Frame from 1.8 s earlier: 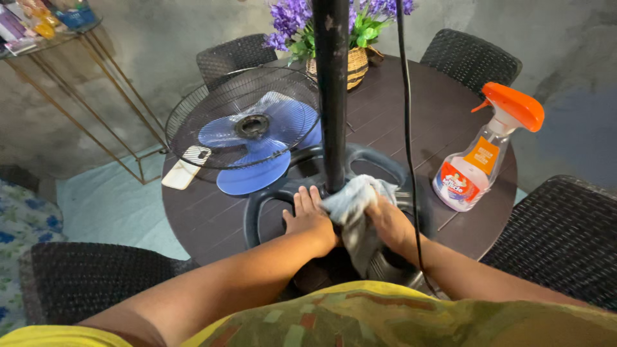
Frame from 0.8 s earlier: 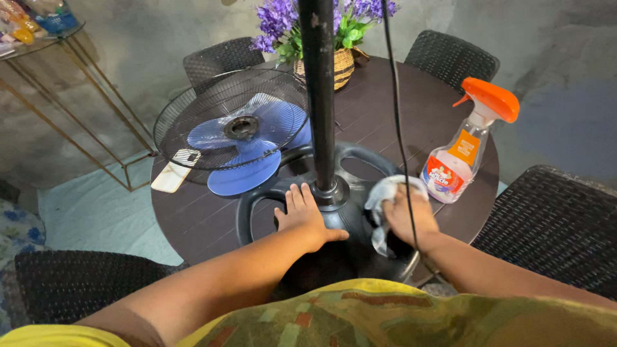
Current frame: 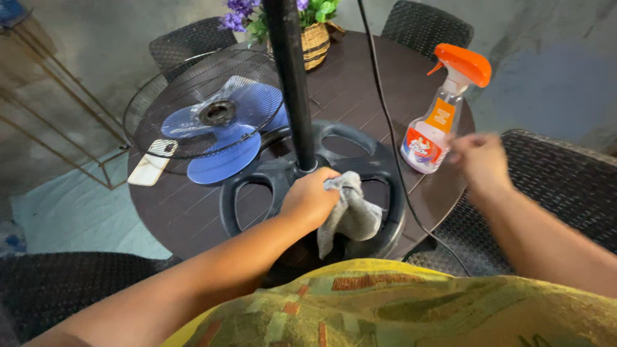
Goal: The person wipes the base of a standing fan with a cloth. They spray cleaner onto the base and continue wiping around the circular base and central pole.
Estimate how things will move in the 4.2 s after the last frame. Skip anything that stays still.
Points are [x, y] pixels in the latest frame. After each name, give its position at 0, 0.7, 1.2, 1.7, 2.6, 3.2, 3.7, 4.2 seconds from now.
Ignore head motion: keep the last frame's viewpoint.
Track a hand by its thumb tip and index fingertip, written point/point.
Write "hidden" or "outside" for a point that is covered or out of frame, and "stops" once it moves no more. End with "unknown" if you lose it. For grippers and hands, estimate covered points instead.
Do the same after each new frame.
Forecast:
spray bottle with orange trigger: [440, 116] [415, 144] [408, 162] [404, 161] [404, 151] [387, 129] [400, 130] [429, 140]
left hand: [335, 191]/[337, 178] [319, 206]/[319, 188] [319, 209]/[322, 196] [320, 210]/[323, 194] [323, 199]/[333, 177] [349, 242]/[351, 198] stops
right hand: [445, 137]/[453, 150] [385, 152]/[383, 135] [377, 173]/[357, 161] [370, 169]/[376, 167] [373, 164]/[358, 153] [355, 133]/[357, 116] [365, 131]/[368, 119] [391, 140]/[401, 135]

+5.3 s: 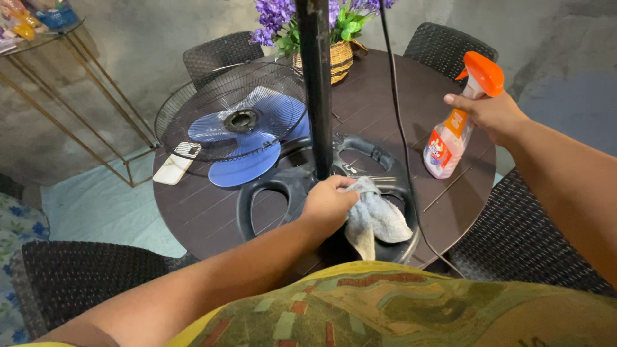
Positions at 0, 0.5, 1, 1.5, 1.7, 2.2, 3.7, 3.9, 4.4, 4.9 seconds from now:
light grey cleaning cloth: [372, 214] [376, 192] [382, 167] [393, 179] [391, 170] [371, 186] [377, 163] [379, 170] [364, 178] [365, 173]
left hand: [357, 196]/[356, 187] [359, 175]/[355, 168] [344, 196]/[335, 188] [331, 196]/[312, 169] [334, 195]/[314, 167] stops
right hand: [447, 100]/[459, 96] [481, 136]/[491, 126] [386, 159]/[378, 147] [391, 184]/[385, 173] [369, 177]/[368, 175] [372, 179]/[373, 168] [384, 172]/[381, 164] [388, 180]/[384, 167] [365, 178]/[360, 163] [375, 180]/[373, 172]

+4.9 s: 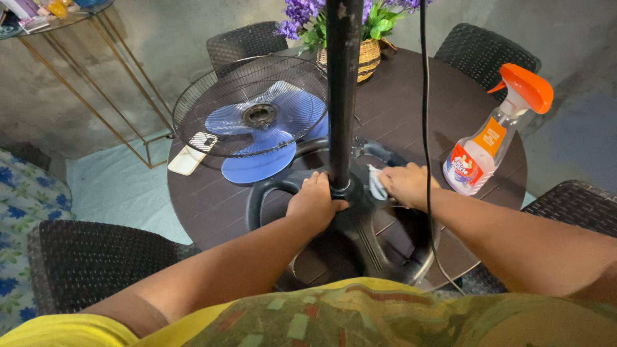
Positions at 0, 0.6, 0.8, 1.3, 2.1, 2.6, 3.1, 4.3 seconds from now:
light grey cleaning cloth: [379, 182] [414, 187] [415, 183] [388, 156] [405, 170] [371, 147] [393, 182] [387, 175]
right hand: [389, 191]/[387, 182] [415, 196]/[420, 196] [415, 184]/[417, 174] [389, 159]/[391, 147] [412, 182]/[417, 173] [383, 170]/[367, 150] [398, 192]/[400, 195] [392, 180]/[398, 179]

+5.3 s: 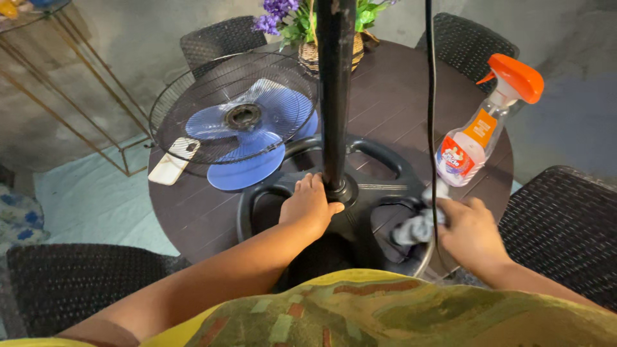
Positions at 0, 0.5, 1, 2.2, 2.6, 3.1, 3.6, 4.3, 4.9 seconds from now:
light grey cleaning cloth: [421, 222] [394, 217] [397, 232] [376, 187] [356, 174] [372, 134] [328, 141] [334, 139] [370, 146]
right hand: [436, 230]/[431, 205] [405, 229]/[408, 218] [407, 237]/[412, 231] [388, 205]/[382, 193] [356, 169]/[352, 165] [337, 144]/[340, 143] [332, 142]/[332, 138] [338, 144]/[337, 140] [372, 148]/[378, 139]

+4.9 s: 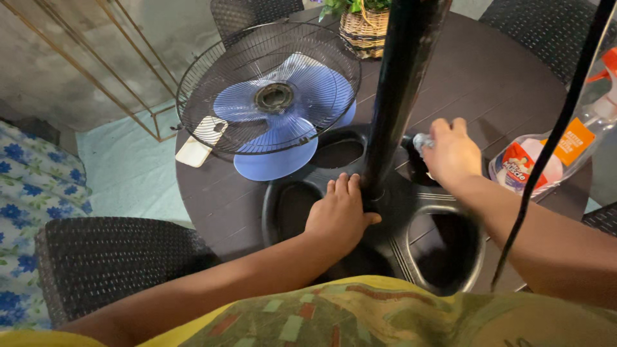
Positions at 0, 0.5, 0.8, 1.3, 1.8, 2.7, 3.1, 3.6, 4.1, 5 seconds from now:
light grey cleaning cloth: [423, 145] [404, 167] [415, 173] [403, 167] [419, 172] [453, 183] [457, 201] [432, 185] [475, 195] [472, 268]
left hand: [377, 220]/[352, 176] [378, 221]/[351, 176] [377, 218]/[351, 173] [377, 218]/[350, 175] [380, 216]/[354, 173] [379, 215]/[354, 175] [381, 216]/[355, 179] [384, 220]/[361, 188] [382, 218]/[358, 188] [380, 216]/[358, 183]
right hand: [426, 148]/[434, 137] [397, 149]/[395, 145] [413, 171]/[401, 164] [395, 164]/[389, 161] [404, 141]/[400, 127] [451, 189]/[461, 175] [474, 216]/[465, 206] [443, 193]/[423, 178] [480, 214]/[470, 193] [478, 271]/[478, 260]

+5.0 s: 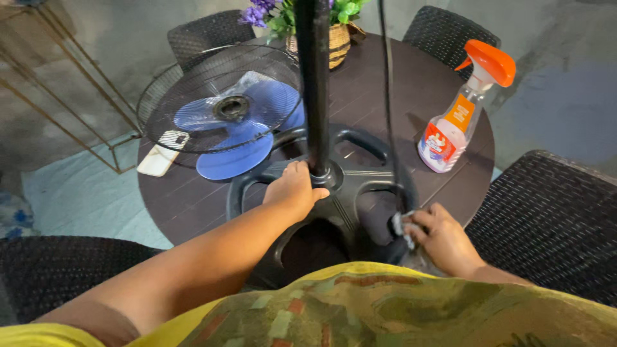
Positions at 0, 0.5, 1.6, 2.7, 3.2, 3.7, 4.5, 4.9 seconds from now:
light grey cleaning cloth: [404, 227] [406, 182] [406, 220] [351, 188] [372, 249] [347, 226] [417, 231] [399, 184]
right hand: [408, 229]/[408, 220] [413, 188]/[414, 175] [417, 221]/[406, 211] [350, 186]/[353, 171] [377, 279]/[369, 264] [356, 244]/[339, 231] [417, 226]/[411, 213] [400, 194]/[393, 172]

